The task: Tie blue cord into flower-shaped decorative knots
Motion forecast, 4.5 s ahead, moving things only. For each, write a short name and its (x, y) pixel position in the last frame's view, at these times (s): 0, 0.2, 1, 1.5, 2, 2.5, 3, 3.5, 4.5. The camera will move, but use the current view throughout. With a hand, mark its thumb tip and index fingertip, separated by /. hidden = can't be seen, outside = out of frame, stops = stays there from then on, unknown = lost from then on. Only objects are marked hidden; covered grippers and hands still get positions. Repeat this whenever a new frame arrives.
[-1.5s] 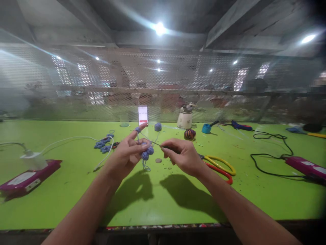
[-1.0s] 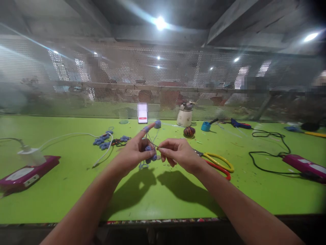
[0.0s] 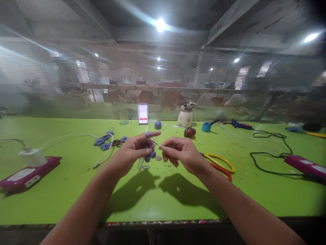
blue yarn flower piece: (150, 154) (152, 155) (154, 153) (154, 155) (153, 155) (154, 156) (153, 156) (154, 151) (153, 148)
crochet hook: (160, 146) (161, 147) (163, 146) (165, 147) (165, 149) (165, 153) (165, 153) (163, 150) (160, 145)
left hand: (155, 150)/(160, 134) (160, 156)/(160, 130) (160, 154)/(157, 130) (157, 154)/(159, 133) (155, 154)/(161, 139) (157, 155)/(162, 141) (157, 155)/(161, 142) (155, 151)/(159, 140) (155, 148)/(155, 132)
right hand: (162, 148)/(161, 150) (160, 148)/(157, 147) (162, 147)/(157, 143) (165, 150)/(159, 146) (169, 152)/(160, 152) (169, 155)/(160, 155) (170, 155)/(158, 153) (169, 154)/(158, 150) (165, 149)/(153, 144)

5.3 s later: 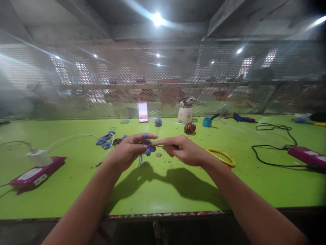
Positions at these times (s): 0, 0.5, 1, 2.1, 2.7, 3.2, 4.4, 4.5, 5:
blue yarn flower piece: (150, 148) (151, 145) (149, 144) (153, 145) (156, 149) (155, 143) (153, 148) (153, 147) (153, 144)
crochet hook: (160, 145) (161, 141) (159, 142) (161, 140) (160, 141) (166, 141) (162, 145) stops
left hand: (151, 147)/(154, 138) (152, 145)/(147, 137) (154, 142)/(144, 124) (157, 143)/(137, 118) (159, 148)/(141, 121) (158, 144)/(145, 119) (156, 145)/(145, 123) (155, 144)/(145, 123) (156, 145)/(148, 120)
right hand: (166, 149)/(151, 145) (163, 144)/(152, 139) (167, 146)/(155, 140) (166, 144)/(153, 136) (162, 144)/(155, 141) (163, 137)/(158, 132) (169, 146)/(159, 146) (168, 146)/(159, 145) (167, 146)/(157, 144)

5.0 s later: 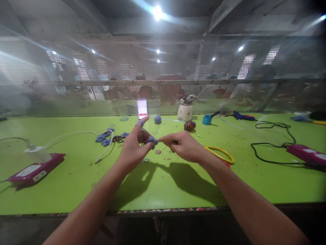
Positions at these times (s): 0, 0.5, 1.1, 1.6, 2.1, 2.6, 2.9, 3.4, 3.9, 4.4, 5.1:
blue yarn flower piece: (152, 142) (152, 137) (149, 140) (154, 142) (153, 146) (153, 145) (152, 145) (153, 149) (150, 144) stops
left hand: (156, 142)/(148, 116) (153, 138)/(138, 117) (149, 137)/(144, 118) (156, 139)/(154, 122) (159, 145)/(158, 127) (159, 145)/(159, 130) (156, 141)/(156, 128) (158, 147)/(163, 133) (153, 139)/(153, 125) (151, 140)/(151, 124) (153, 141)/(150, 131)
right hand: (166, 143)/(156, 141) (158, 139)/(154, 137) (165, 141)/(154, 138) (164, 139)/(155, 136) (160, 143)/(154, 140) (159, 143)/(156, 140) (158, 142)/(154, 138) (157, 145)/(155, 143) (158, 138)/(155, 134) (165, 139)/(160, 137) (161, 139)/(157, 140)

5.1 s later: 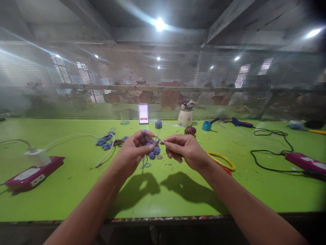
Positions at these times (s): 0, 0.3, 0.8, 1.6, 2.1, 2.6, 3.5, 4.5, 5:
blue yarn flower piece: (154, 150) (156, 151) (156, 150) (157, 147) (153, 148) (155, 151) (155, 143) (154, 147) (155, 149)
left hand: (156, 147)/(154, 136) (160, 147)/(151, 123) (161, 147)/(149, 123) (159, 144)/(154, 128) (155, 144)/(156, 130) (158, 147)/(158, 133) (157, 142)/(150, 126) (156, 147)/(154, 132) (158, 148)/(158, 133)
right hand: (165, 145)/(160, 145) (165, 144)/(158, 141) (166, 143)/(160, 138) (164, 140)/(161, 136) (167, 146)/(160, 145) (170, 149)/(158, 148) (161, 145)/(156, 141) (164, 146)/(157, 142) (165, 146)/(158, 142)

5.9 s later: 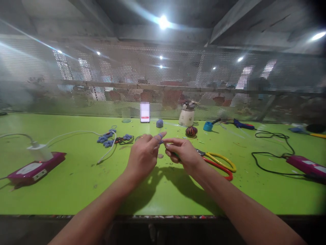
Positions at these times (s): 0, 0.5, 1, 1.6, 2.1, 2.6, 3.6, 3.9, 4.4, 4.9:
blue yarn flower piece: (159, 144) (156, 147) (155, 147) (158, 150) (159, 153) (161, 149) (157, 148) (157, 150) (157, 150) (159, 141)
crochet hook: (166, 146) (167, 140) (168, 139) (166, 141) (165, 142) (167, 139) (166, 144) stops
left hand: (161, 146)/(165, 131) (161, 142)/(157, 126) (158, 142)/(156, 127) (161, 145)/(163, 134) (163, 149)/(166, 133) (160, 145)/(160, 142) (159, 145)/(160, 131) (159, 146)/(162, 134) (161, 147)/(162, 136) (162, 143)/(159, 127)
right hand: (163, 145)/(160, 143) (168, 143)/(163, 134) (172, 142)/(166, 142) (166, 143)/(164, 145) (166, 145)/(159, 139) (166, 141)/(161, 136) (172, 147)/(162, 145) (173, 148)/(162, 148) (172, 149)/(160, 148) (163, 144)/(158, 139)

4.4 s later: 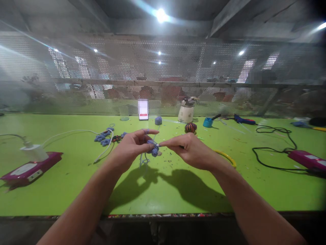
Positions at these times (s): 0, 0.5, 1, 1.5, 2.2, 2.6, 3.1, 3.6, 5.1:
blue yarn flower piece: (154, 148) (155, 139) (151, 147) (152, 146) (148, 147) (151, 146) (151, 147) (154, 143) (151, 146)
crochet hook: (163, 145) (164, 143) (159, 142) (159, 142) (156, 145) (161, 141) (160, 141) (163, 142) (162, 139)
left hand: (158, 145)/(159, 133) (159, 141)/(156, 124) (154, 144)/(153, 123) (157, 146)/(143, 114) (151, 144)/(151, 124) (155, 147)/(159, 133) (158, 144)/(159, 132) (159, 141)/(163, 134) (150, 141)/(146, 142)
right hand: (169, 147)/(157, 146) (160, 141)/(155, 136) (167, 143)/(155, 141) (165, 144)/(154, 141) (168, 147)/(154, 144) (163, 145)/(154, 141) (161, 145)/(155, 141) (160, 142)/(156, 137) (167, 144)/(162, 142)

